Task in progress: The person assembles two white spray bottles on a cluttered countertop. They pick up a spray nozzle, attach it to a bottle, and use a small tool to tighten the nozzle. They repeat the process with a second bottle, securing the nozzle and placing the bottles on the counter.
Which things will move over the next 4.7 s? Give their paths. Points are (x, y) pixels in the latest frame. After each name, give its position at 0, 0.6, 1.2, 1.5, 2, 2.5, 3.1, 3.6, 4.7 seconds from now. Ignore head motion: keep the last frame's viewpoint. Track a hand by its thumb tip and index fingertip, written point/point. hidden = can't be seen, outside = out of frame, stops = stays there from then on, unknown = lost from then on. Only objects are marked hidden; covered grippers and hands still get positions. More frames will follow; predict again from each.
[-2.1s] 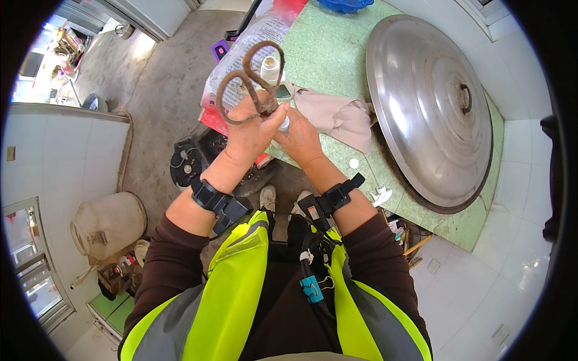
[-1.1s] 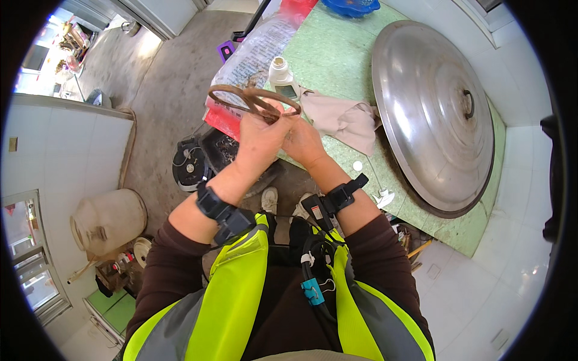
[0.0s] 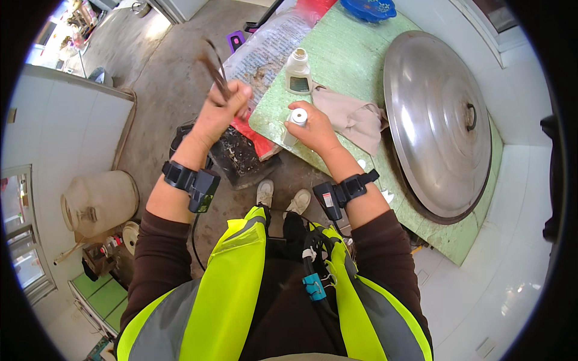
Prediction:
rusty metal scissors: (216, 78) (269, 116) (272, 117) (273, 115) (267, 106) stops
white plastic bottle: (294, 126) (299, 125) (299, 128) (299, 128) (301, 127) (304, 125) (298, 128) (297, 128) (269, 121)
white spray nozzle with tube: (387, 196) (387, 196) (387, 196) (387, 196) (387, 196) (387, 196) (383, 209) (383, 210) (483, 166)
punctured white seal disc: (299, 116) (299, 116) (299, 116) (299, 116) (299, 116) (306, 117) (303, 118) (302, 119) (273, 114)
left hand: (250, 93)/(249, 102) (270, 129)/(262, 129) (265, 130)/(263, 132) (268, 128)/(267, 129) (298, 144)/(299, 111) (312, 141)/(306, 115) (301, 149)/(293, 118) (303, 145)/(298, 121) (274, 140)/(279, 109)
right hand: (286, 125)/(291, 110) (287, 127)/(300, 111) (313, 100)/(306, 106) (327, 101)/(330, 111) (311, 105)/(317, 93) (265, 163)/(274, 166) (389, 198)/(400, 195) (379, 206)/(386, 210) (465, 182)/(486, 146)

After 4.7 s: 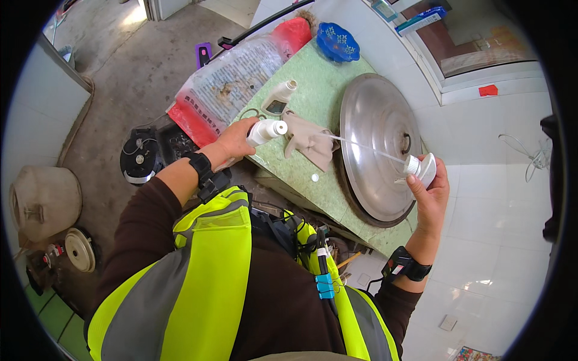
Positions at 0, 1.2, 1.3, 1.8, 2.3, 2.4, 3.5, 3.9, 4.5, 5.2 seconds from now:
white plastic bottle: (259, 134) (278, 134) (286, 135) (301, 135) (315, 119) (315, 119) (320, 128) (323, 122) (338, 113) (347, 98)
white spray nozzle with tube: (419, 169) (400, 144) (376, 136) (356, 117) (376, 97) (375, 103) (375, 93) (386, 83) (417, 76) (422, 66)
punctured white seal disc: (282, 128) (303, 130) (311, 132) hidden hidden hidden hidden hidden hidden hidden
left hand: (253, 151)/(260, 125) (267, 149)/(274, 124) (272, 152)/(280, 126) (287, 160)/(303, 132) (302, 144)/(310, 115) (302, 144)/(310, 115) (304, 152)/(319, 122) (313, 148)/(325, 114) (330, 142)/(334, 110) (339, 127)/(337, 94)
right hand: (409, 176)/(421, 158) (391, 158)/(401, 131) (374, 149)/(381, 126) (354, 131)/(352, 107) (366, 107)/(371, 100) (377, 96)/(377, 89) (382, 104)/(380, 97) (390, 111)/(387, 86) (412, 96)/(405, 74) (421, 78)/(409, 61)

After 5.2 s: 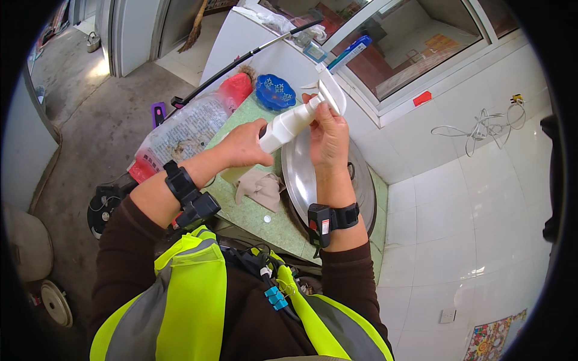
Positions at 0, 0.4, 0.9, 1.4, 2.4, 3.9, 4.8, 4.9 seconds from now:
rusty metal scissors: (210, 181) (210, 181) (210, 181) (210, 181) (210, 181) (210, 181) (198, 165) (210, 162)
white plastic bottle: (273, 136) (270, 138) (272, 136) (273, 136) (258, 150) (223, 186) stops
white spray nozzle with tube: (328, 93) (333, 89) (332, 89) (330, 95) (321, 101) (283, 220) (282, 213) (282, 213)
left hand: (269, 161)/(266, 135) (267, 162)/(267, 136) (268, 158)/(266, 132) (268, 158)/(265, 133) (253, 172)/(251, 145) (184, 190)/(189, 179) (190, 181)/(187, 179) (199, 180)/(195, 177)
right hand: (323, 102)/(316, 93) (335, 101)/(318, 88) (330, 102)/(318, 91) (331, 105)/(315, 97) (308, 117)/(311, 99) (280, 227)/(297, 221) (230, 190)/(240, 169) (222, 184)/(234, 163)

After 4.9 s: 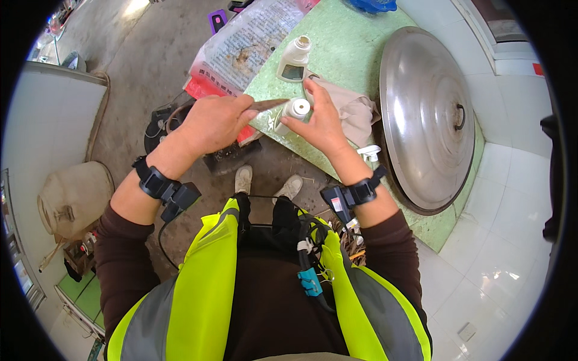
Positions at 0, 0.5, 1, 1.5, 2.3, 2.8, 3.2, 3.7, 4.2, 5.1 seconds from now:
rusty metal scissors: (242, 109) (257, 115) (249, 111) (258, 104) (264, 113) (265, 123) (268, 119) (260, 123) (256, 105) (266, 97)
white plastic bottle: (292, 116) (282, 112) (273, 105) (270, 105) (273, 105) (280, 110) stops
punctured white seal disc: (301, 106) (291, 103) (280, 98) (278, 100) (282, 100) (286, 101) (292, 101) (291, 106) stops
left hand: (250, 115)/(244, 108) (266, 116)/(256, 110) (263, 109)/(248, 105) (264, 106)/(248, 105) (271, 116)/(252, 116) (272, 118)/(260, 120) (274, 116)/(263, 116) (264, 122)/(257, 117) (261, 113)/(253, 108) (269, 106)/(260, 99)
right hand: (288, 115)/(307, 84) (274, 110)/(281, 95) (262, 106)/(276, 97) (258, 109)/(274, 99) (263, 108)/(280, 102) (267, 108)/(284, 103) (272, 106)/(287, 100) (274, 111)/(286, 104) (274, 109)/(285, 103) (272, 111)/(282, 101)

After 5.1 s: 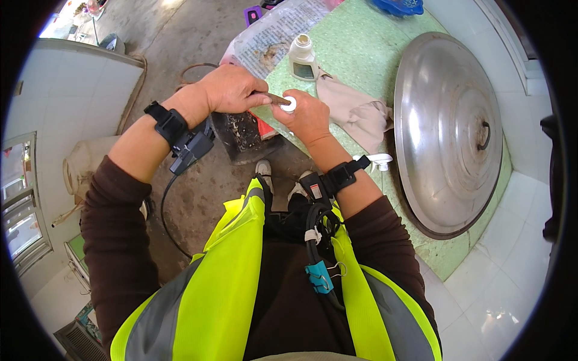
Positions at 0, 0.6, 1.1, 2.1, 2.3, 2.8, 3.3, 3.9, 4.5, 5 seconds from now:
rusty metal scissors: (251, 92) (252, 90) (257, 98) (242, 87) (233, 77) (240, 85) (241, 85) (252, 93) (260, 102) (244, 100)
left hand: (265, 101)/(259, 94) (266, 100)/(257, 94) (271, 107)/(267, 103) (262, 98)/(252, 92) (263, 96)/(255, 87) (263, 99)/(252, 91) (264, 100)/(253, 93) (266, 103)/(259, 98) (270, 104)/(269, 106) (252, 100)/(250, 96)
right hand: (274, 107)/(285, 98) (275, 108)/(284, 100) (278, 109)/(287, 100) (275, 107)/(284, 98) (274, 111)/(281, 100) (276, 108)/(279, 91) (273, 110)/(273, 98) (280, 113)/(274, 97) (284, 111)/(277, 97) (285, 108)/(287, 90)

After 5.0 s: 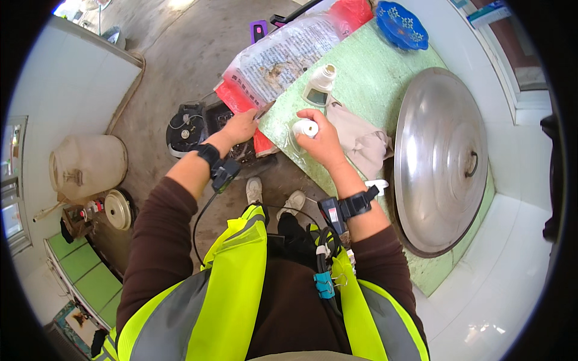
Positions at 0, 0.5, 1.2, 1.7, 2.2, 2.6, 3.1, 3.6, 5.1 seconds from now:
rusty metal scissors: (251, 119) (285, 110) (279, 117) stops
white plastic bottle: (303, 132) (305, 131) (311, 133) (317, 131) (320, 127) (304, 124) (302, 125) (304, 140) (317, 142)
punctured white seal disc: (311, 128) (314, 132) (320, 127) (320, 127) (345, 167) (374, 236) hidden hidden hidden
left hand: (259, 119)/(256, 116) (290, 110)/(289, 99) (315, 147)/(313, 122) (319, 144)/(314, 123) (320, 141)/(313, 118) (313, 137)/(306, 113) (310, 135)/(303, 113) (309, 154)/(302, 127) (322, 155)/(304, 135)
right hand: (299, 134)/(301, 116) (301, 139)/(307, 118) (320, 133)/(326, 124) (320, 127)/(324, 127) (345, 167)/(349, 167) (376, 235)/(376, 234) (358, 292)/(360, 291) (346, 180)/(352, 173) (330, 132)/(329, 137)

